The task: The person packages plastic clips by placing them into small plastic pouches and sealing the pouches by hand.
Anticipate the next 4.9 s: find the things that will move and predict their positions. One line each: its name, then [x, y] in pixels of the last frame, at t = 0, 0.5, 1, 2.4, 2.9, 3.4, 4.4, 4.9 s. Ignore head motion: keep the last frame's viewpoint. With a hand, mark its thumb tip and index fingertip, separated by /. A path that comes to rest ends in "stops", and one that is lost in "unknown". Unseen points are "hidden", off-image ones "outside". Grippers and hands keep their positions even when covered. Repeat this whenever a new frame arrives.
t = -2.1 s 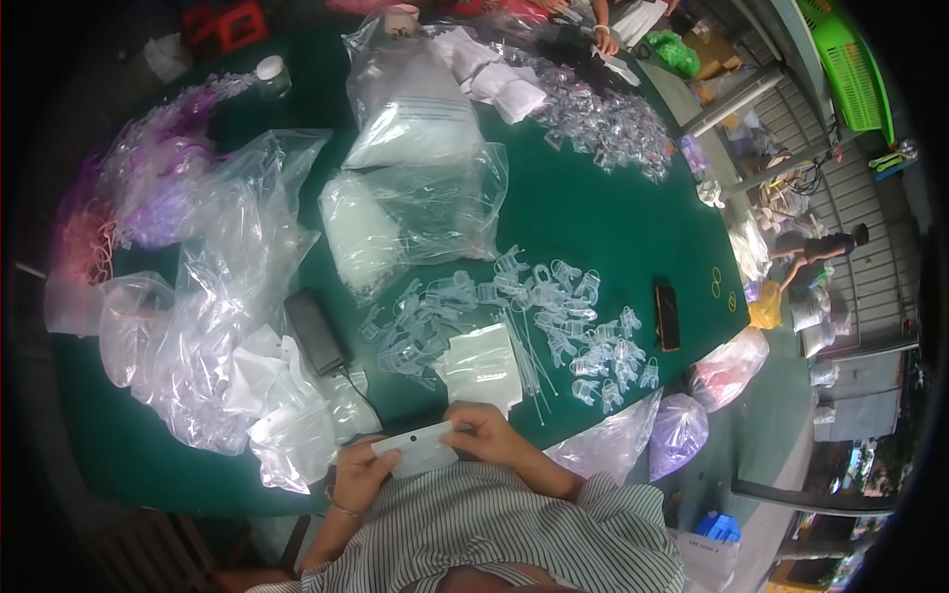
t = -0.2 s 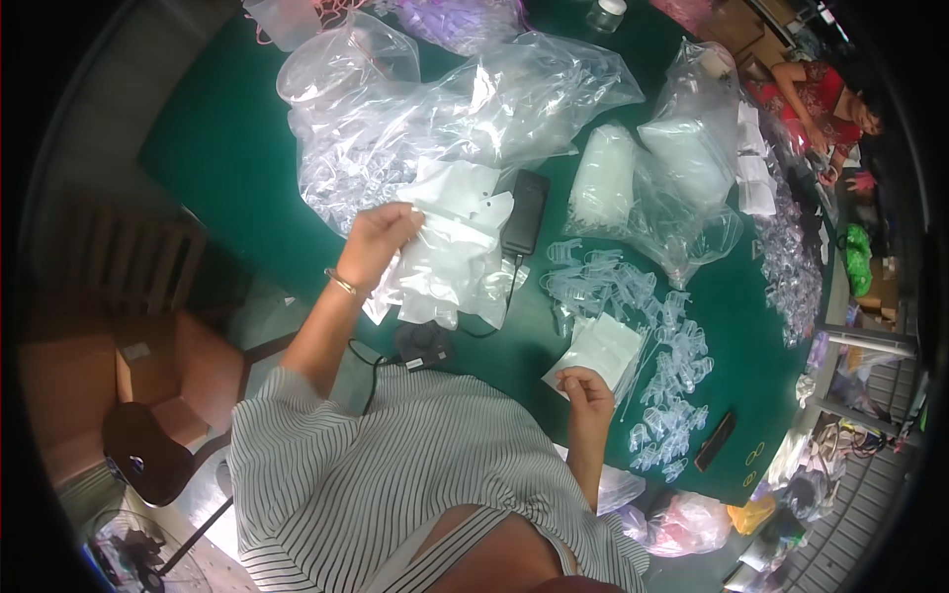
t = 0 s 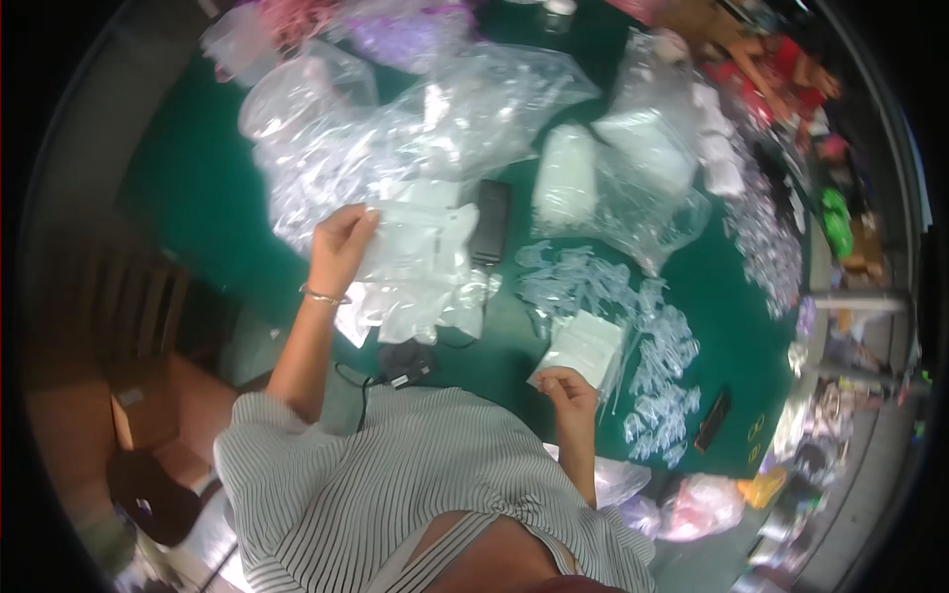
small white plastic pouch: [417, 240] [446, 339] stops
small white plastic pouch: [580, 354] [580, 354] [568, 373] [568, 366] [564, 364] [561, 362] [573, 380] [546, 354]
left hand: [373, 217]/[373, 216] [412, 250]/[417, 231] [419, 244]/[427, 232] [525, 392]/[534, 383] [525, 393]/[533, 386] [535, 367]/[539, 357] [538, 387]/[547, 371] [533, 387]/[523, 386]
right hand: [546, 380]/[541, 375] [541, 386]/[538, 378] [574, 358]/[571, 354] [553, 377]/[562, 364] [547, 383]/[565, 369] [548, 390]/[566, 379] [555, 413]/[555, 408] [546, 385]/[549, 386]

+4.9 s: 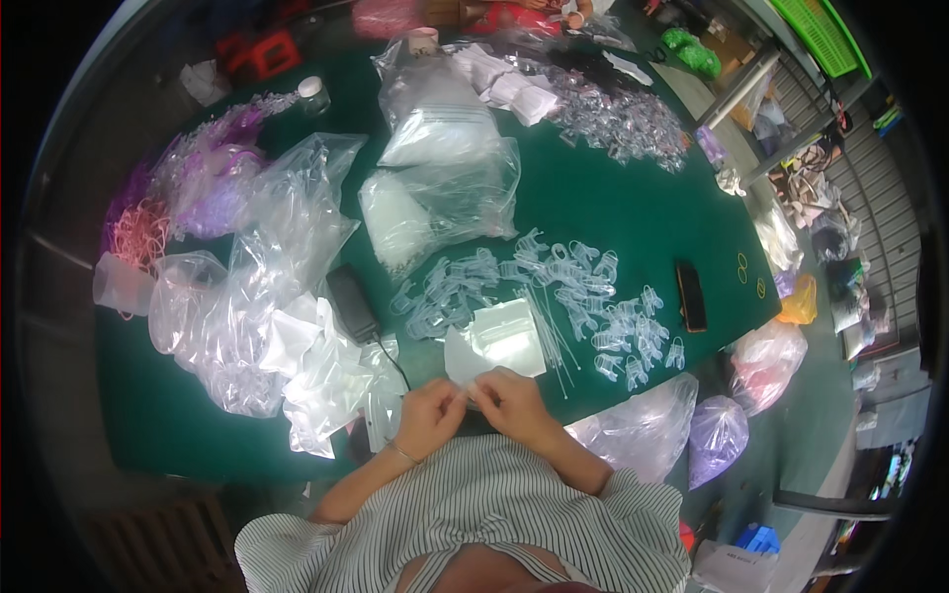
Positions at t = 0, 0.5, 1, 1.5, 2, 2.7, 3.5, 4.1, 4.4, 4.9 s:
small white plastic pouch: [467, 363] [462, 382] [442, 380] [405, 378] [426, 378] [453, 392] [451, 404] [459, 419] [448, 413] [451, 403]
clear plastic clip: hidden hidden hidden [447, 324] [462, 361] [467, 381] [457, 397] [463, 413] [455, 409] [453, 404]
left hand: [464, 398]/[457, 403] [484, 410]/[451, 343] [445, 402]/[427, 350] [423, 397]/[388, 346] [442, 402]/[409, 339] [461, 412]/[440, 348] [460, 424]/[440, 358] [471, 439]/[461, 376] [454, 434]/[436, 374] [461, 434]/[441, 378]
right hand: [477, 388]/[481, 387] [475, 378]/[479, 374] [466, 356]/[469, 346] [453, 337]/[445, 309] [478, 373]/[469, 348] [475, 393]/[462, 373] [464, 405]/[449, 383] [464, 427]/[451, 410] [456, 419]/[443, 403] [453, 419]/[443, 404]

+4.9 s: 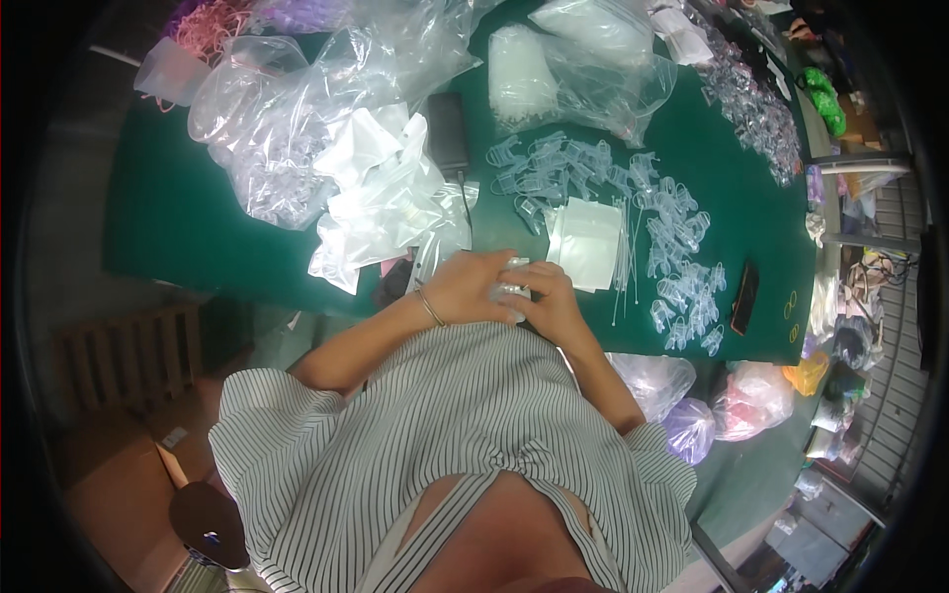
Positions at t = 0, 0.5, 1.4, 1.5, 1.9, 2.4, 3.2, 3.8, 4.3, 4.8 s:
small white plastic pouch: [512, 282] [513, 305] [515, 298] [525, 283] [562, 288] [547, 327] [525, 351] [500, 348] [501, 328] [384, 176]
left hand: [509, 319]/[512, 251] [521, 336]/[534, 262] [524, 324]/[536, 277] [536, 305]/[543, 255] [563, 270]/[571, 257] [564, 303]/[567, 297] [551, 336]/[558, 327] [508, 323]/[511, 322] [491, 313]/[479, 315] [344, 167]/[338, 177]
right hand: [507, 299]/[504, 279] [508, 319]/[498, 297] [529, 309]/[519, 286] [574, 290]/[568, 265] [595, 299]/[593, 288] [579, 331]/[581, 333] [555, 362]/[562, 352] [539, 348]/[533, 348] [546, 332]/[543, 332] [553, 284]/[550, 273]

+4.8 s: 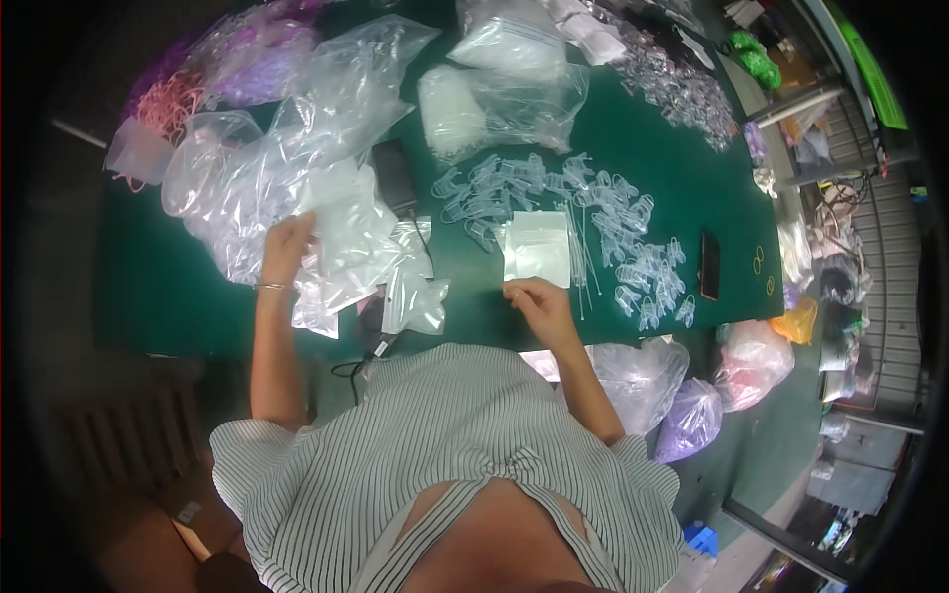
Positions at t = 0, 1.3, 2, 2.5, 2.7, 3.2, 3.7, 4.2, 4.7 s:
small white plastic pouch: [537, 249] [514, 294] [511, 276] [518, 291] [520, 305] [470, 274] [486, 277] [504, 299] [510, 309]
clear plastic clip: hidden hidden hidden hidden [496, 230] [493, 230] [533, 266] [522, 294] [522, 299]
left hand: [312, 219]/[308, 229] [527, 297]/[521, 279] [526, 294]/[520, 302] [542, 321]/[537, 256] [523, 322]/[537, 266] [476, 293]/[463, 238] [494, 297]/[480, 233] [505, 319]/[511, 255] [516, 325]/[525, 262]
right hand: [516, 291]/[511, 282] [545, 298]/[548, 294] [535, 302]/[538, 297] [540, 290]/[544, 287] [536, 292]/[539, 288] [491, 252]/[502, 225] [546, 277]/[554, 252] [534, 307]/[520, 281] [527, 309]/[520, 288]

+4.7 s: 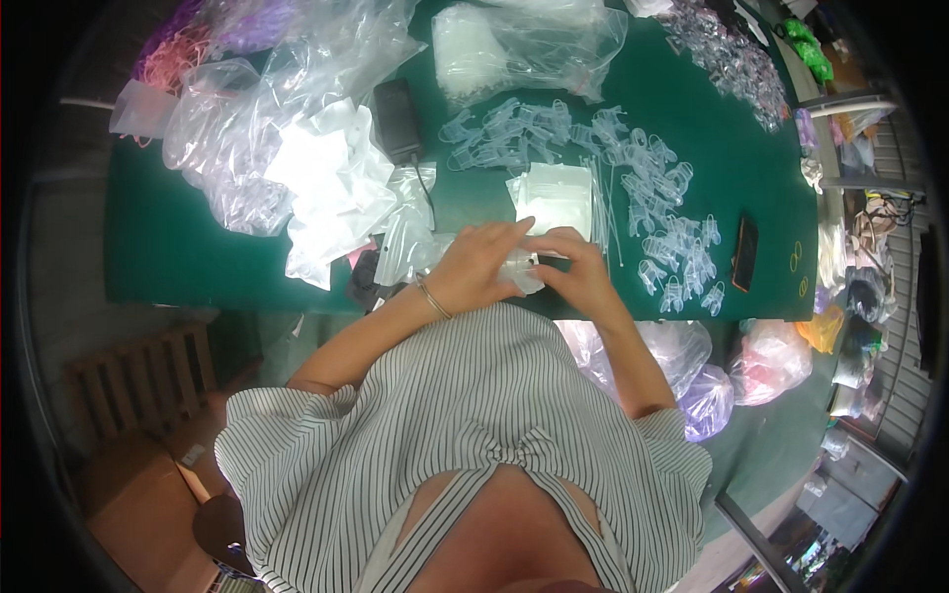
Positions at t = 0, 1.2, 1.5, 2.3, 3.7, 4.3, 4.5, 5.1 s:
small white plastic pouch: [516, 271] [526, 288] [490, 285] [517, 238] [492, 266] [438, 238] [343, 174] hidden
left hand: [518, 292]/[534, 222] [521, 317]/[530, 235] [506, 294]/[514, 240] [504, 221]/[511, 224] [476, 248]/[458, 259] [402, 216]/[400, 221] [291, 151]/[292, 167] [288, 114]/[293, 115]
right hand: [534, 275]/[526, 250] [511, 290]/[505, 276] [511, 282]/[504, 271] [549, 241]/[547, 236] [521, 258]/[519, 253] [478, 225]/[476, 227] [478, 202]/[473, 197] [263, 232]/[270, 215]

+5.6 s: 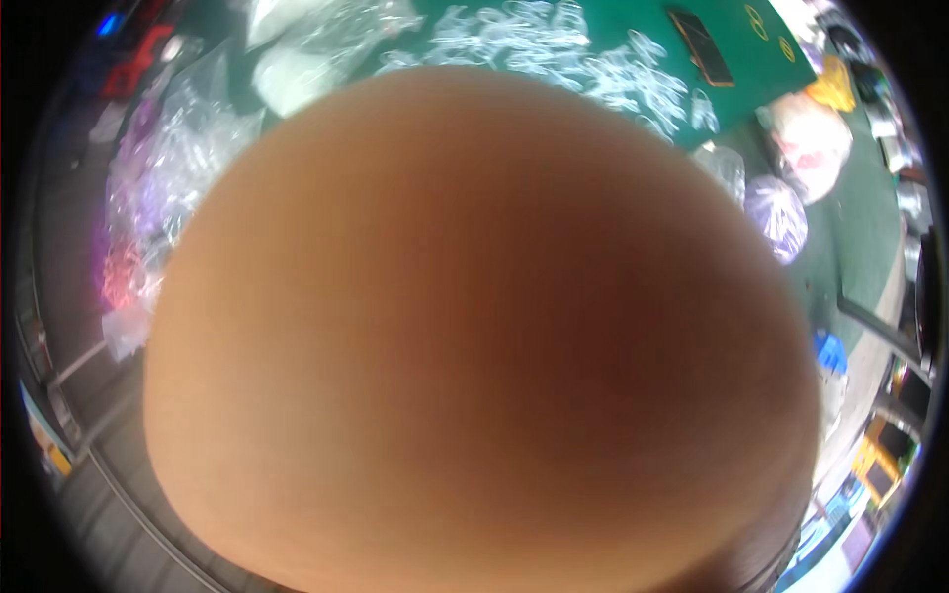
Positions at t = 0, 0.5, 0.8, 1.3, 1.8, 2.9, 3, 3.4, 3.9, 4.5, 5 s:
small white plastic pouch: [435, 150] [435, 150] [454, 153] [468, 189] [447, 195] [378, 203] [350, 212] [334, 215] [396, 219] [436, 227] [447, 219]
clear plastic clip: hidden hidden hidden hidden hidden hidden [392, 126] [392, 131] [416, 199] [458, 212] hidden
left hand: [213, 266]/[210, 254] [310, 244]/[309, 230] [434, 201]/[435, 187] [453, 187]/[455, 196] [457, 200]/[448, 206] [412, 217]/[372, 177] [397, 220]/[357, 184] [392, 217]/[338, 183] [447, 221]/[396, 163] [475, 238]/[426, 181] [486, 247]/[464, 197]
right hand: [226, 374]/[225, 366] [439, 147]/[425, 127] [484, 161]/[475, 140] [502, 159]/[495, 155] [473, 205]/[482, 197] [418, 163]/[421, 156] [406, 154]/[398, 134] [410, 145]/[388, 113] [437, 192]/[396, 181] [468, 217]/[447, 211] [463, 235]/[446, 225]

